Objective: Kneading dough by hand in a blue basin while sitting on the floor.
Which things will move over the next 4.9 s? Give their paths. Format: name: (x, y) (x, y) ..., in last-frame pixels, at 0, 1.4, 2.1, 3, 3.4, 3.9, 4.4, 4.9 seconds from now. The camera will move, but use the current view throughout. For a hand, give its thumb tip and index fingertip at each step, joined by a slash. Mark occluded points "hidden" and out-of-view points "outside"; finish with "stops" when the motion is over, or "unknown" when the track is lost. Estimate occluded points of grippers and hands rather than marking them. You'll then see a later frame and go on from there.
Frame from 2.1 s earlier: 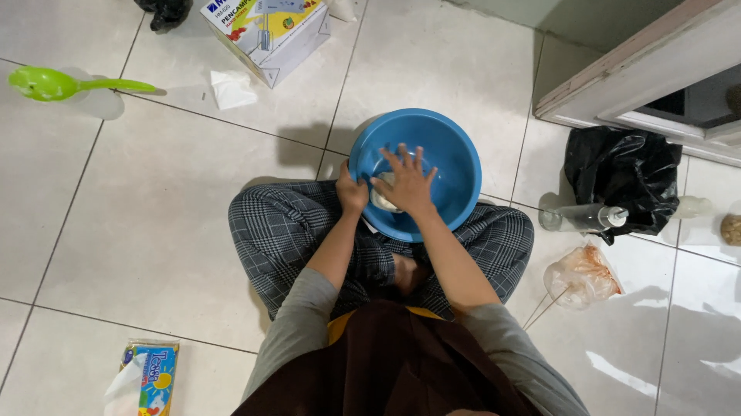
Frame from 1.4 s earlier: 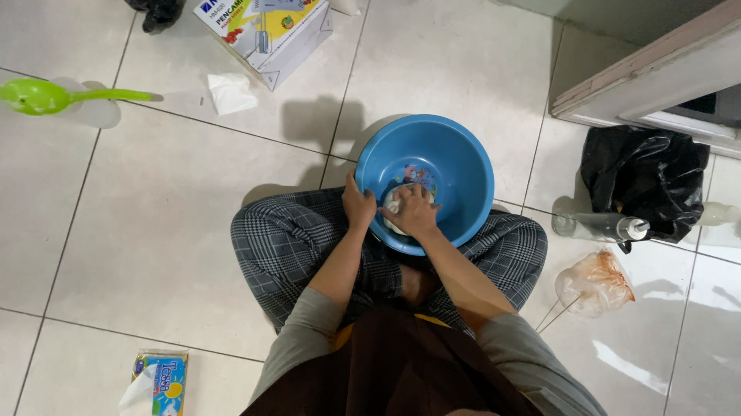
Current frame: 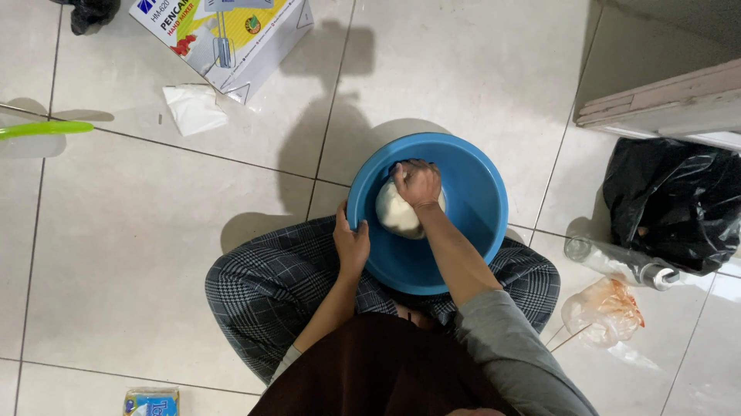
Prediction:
white dough ball: (405, 209) (402, 254) (412, 228) (406, 221) (406, 209) (407, 201) (408, 211) (408, 248)
blue plastic basin: (427, 213) (421, 200) (417, 202) (418, 200) (417, 206) (417, 218) (416, 210) (414, 202)
left hand: (361, 219)/(345, 198) (355, 205)/(340, 186) (355, 213)/(341, 192) (359, 182)/(342, 173) (354, 191)/(340, 179) (346, 204)/(338, 190) (348, 197)/(332, 180) (348, 198)/(332, 180)
right hand: (396, 162)/(398, 176) (396, 253)/(414, 247) (401, 245)/(402, 231) (369, 237)/(379, 203) (372, 209)/(386, 190) (382, 178)/(395, 172) (383, 191)/(402, 186) (405, 252)/(416, 234)

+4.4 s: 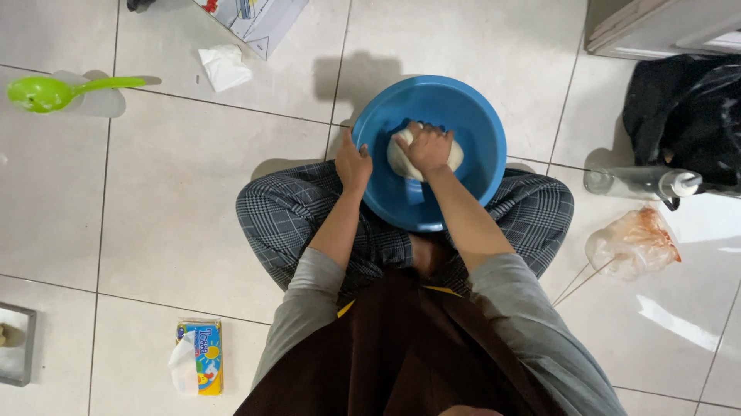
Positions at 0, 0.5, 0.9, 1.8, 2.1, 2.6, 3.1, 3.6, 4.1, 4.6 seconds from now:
white dough ball: (421, 155) (420, 183) (421, 144) (403, 186) (410, 194) (410, 173) (412, 168) (412, 184) (421, 163) (416, 145)
left hand: (362, 143)/(348, 128) (363, 146)/(348, 129) (362, 151)/(349, 135) (363, 141)/(354, 136) (363, 137)/(357, 143) (362, 140)/(358, 147) (365, 142)/(360, 146) (366, 146)/(349, 133) stops
right hand: (396, 135)/(414, 131) (418, 186)/(427, 169) (409, 181)/(409, 164) (398, 164)/(410, 167) (383, 190)/(399, 165) (399, 136)/(408, 136) (401, 129)/(412, 126) (402, 176)/(409, 162) (446, 156)/(448, 151) (437, 165)/(445, 155)

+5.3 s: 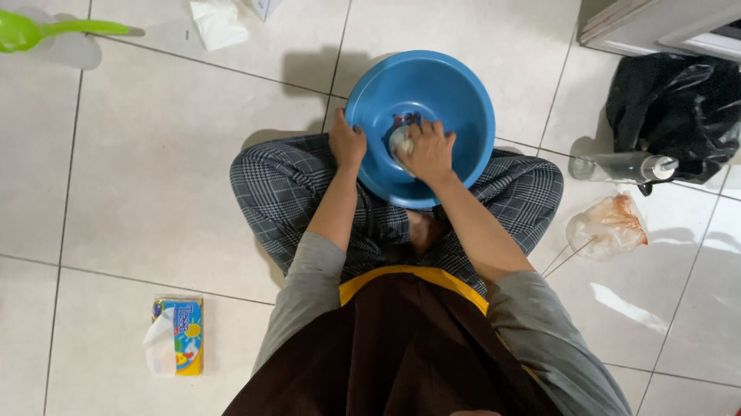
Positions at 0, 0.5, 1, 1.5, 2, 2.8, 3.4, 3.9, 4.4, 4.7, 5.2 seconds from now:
white dough ball: (406, 146) (413, 153) (409, 139) (414, 123) (417, 143) (439, 114) (410, 135) (396, 158) (405, 164) (402, 152) (405, 142)
left hand: (354, 126)/(339, 109) (361, 128)/(349, 118) (359, 127)/(354, 118) (362, 124)/(355, 118) (365, 127)/(357, 118) (363, 129)/(343, 112) (358, 130)/(350, 116) (359, 129)/(350, 119) (359, 131)/(349, 119) (360, 127)/(350, 118) (363, 131)/(353, 123)
right hand: (397, 149)/(412, 139) (393, 178)/(390, 143) (381, 137)/(393, 117) (393, 98)/(407, 94) (397, 141)/(409, 118) (436, 129)/(445, 110) (443, 104)/(433, 101) (393, 126)/(400, 134) (377, 165)/(375, 142) (371, 150)/(384, 142) (375, 117)/(387, 119)

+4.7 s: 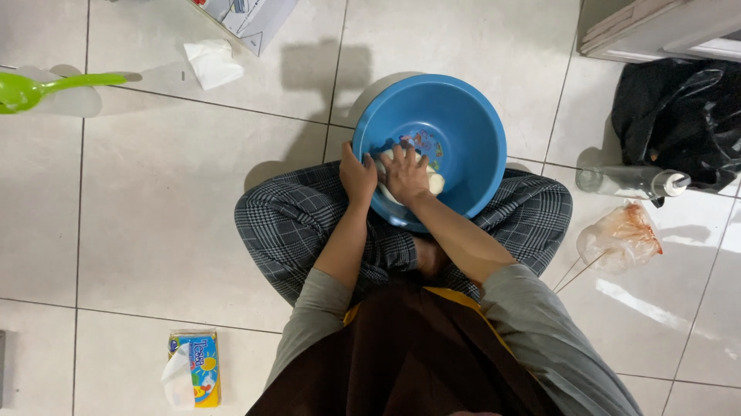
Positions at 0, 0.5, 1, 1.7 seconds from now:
white dough ball: (409, 176) (411, 167) (411, 164) (429, 173)
left hand: (365, 154)/(354, 145) (368, 159)/(358, 151) (368, 153)/(360, 144) (356, 175)/(349, 156)
right hand: (377, 175)/(390, 166) (379, 143)/(392, 143) (387, 133)/(399, 139) (429, 181)/(443, 162)

